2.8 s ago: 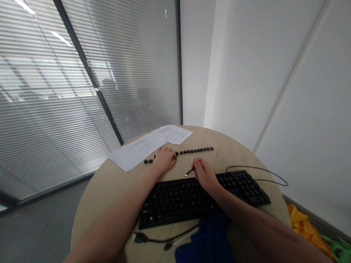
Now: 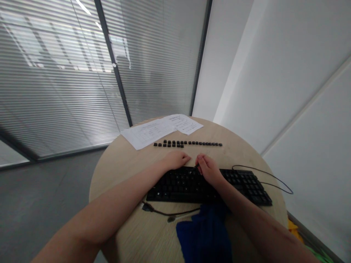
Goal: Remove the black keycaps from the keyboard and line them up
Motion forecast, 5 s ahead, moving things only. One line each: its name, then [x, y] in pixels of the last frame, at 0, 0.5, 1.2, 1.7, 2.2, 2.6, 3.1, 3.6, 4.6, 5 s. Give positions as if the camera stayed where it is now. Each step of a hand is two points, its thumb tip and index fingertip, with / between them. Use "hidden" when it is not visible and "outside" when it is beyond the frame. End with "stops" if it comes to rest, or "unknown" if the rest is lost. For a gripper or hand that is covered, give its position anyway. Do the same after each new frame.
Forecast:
right hand: [198, 156]/[196, 165] [194, 161]/[195, 169] [196, 158]/[195, 167] [194, 161]/[194, 169] [192, 164]/[191, 170] [192, 164]/[190, 170] [196, 159]/[194, 167] [197, 156]/[196, 166] [206, 154]/[202, 165] [197, 157]/[196, 161]

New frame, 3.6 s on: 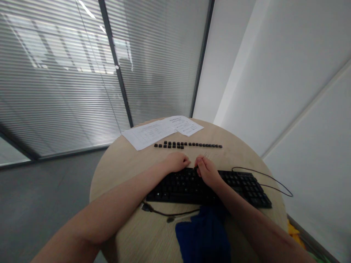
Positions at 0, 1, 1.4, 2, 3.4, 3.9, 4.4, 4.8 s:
keycap puller: [196, 167] [199, 165] [196, 161] [198, 161] [216, 148] [214, 149] [212, 151] [212, 151]
black keycap: hidden [193, 169] [191, 163] [193, 162] [189, 144] [187, 149] stops
left hand: [190, 162]/[185, 167] [190, 162]/[185, 167] [191, 159]/[188, 162] [191, 165]/[193, 162] [188, 146]/[189, 145] [185, 151]/[187, 150] [186, 150]/[187, 150] [185, 148]/[187, 147]
right hand: [197, 157]/[196, 167] [206, 155]/[202, 166] [197, 158]/[196, 162] [201, 159]/[200, 162] [219, 146]/[217, 149] unknown

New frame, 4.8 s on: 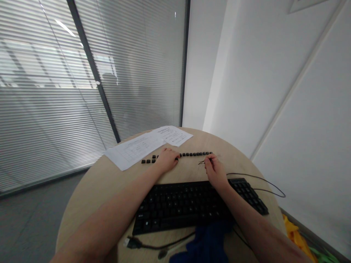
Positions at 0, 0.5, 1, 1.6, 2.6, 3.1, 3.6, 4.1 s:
keycap puller: [203, 161] [205, 161] [203, 162] [193, 178] stops
left hand: [176, 161]/[178, 159] [178, 150]/[179, 149] [175, 175]/[174, 177] [178, 179]/[171, 183] stops
right hand: [206, 160]/[205, 162] [206, 160]/[206, 162] [205, 160]/[205, 162] [192, 175]/[193, 179] [189, 179]/[192, 185] stops

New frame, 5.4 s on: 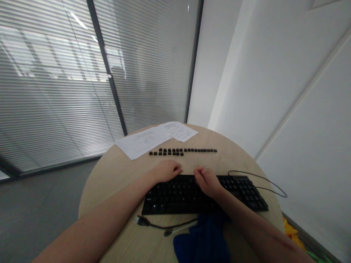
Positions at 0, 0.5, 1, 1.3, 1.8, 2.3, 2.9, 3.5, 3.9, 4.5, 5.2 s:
left hand: [182, 170]/[175, 174] [182, 170]/[176, 175] [182, 170]/[175, 174] [182, 171]/[176, 175] [181, 170]/[176, 174] [182, 171]/[176, 175] [182, 171]/[176, 174] [181, 171]/[176, 174] [181, 171]/[176, 175] [186, 173]/[186, 173] [189, 176]/[191, 175]

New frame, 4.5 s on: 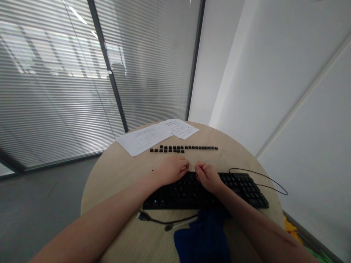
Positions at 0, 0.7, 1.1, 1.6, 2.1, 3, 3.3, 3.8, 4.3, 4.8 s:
keycap puller: [200, 169] [196, 169] [195, 168] [203, 162] [203, 161] [204, 161] [203, 162] [201, 166] [201, 169] [200, 166]
black keycap: hidden [191, 171] [190, 170] [186, 150] stops
left hand: [186, 170]/[186, 170] [190, 172]/[191, 171] [187, 173]/[190, 171] [183, 152]/[184, 151] [185, 151]/[186, 152] [185, 151]/[186, 148] [180, 145]/[181, 143] [185, 168]/[183, 168] [187, 173]/[185, 173] [187, 172]/[185, 172]
right hand: [195, 167]/[197, 176] [198, 162]/[198, 170] [197, 163]/[197, 170] [205, 154]/[203, 161] [205, 154]/[203, 160] [206, 155]/[203, 160] [205, 155]/[203, 160] [201, 158]/[201, 165] [199, 161]/[200, 169] [198, 164]/[199, 172]

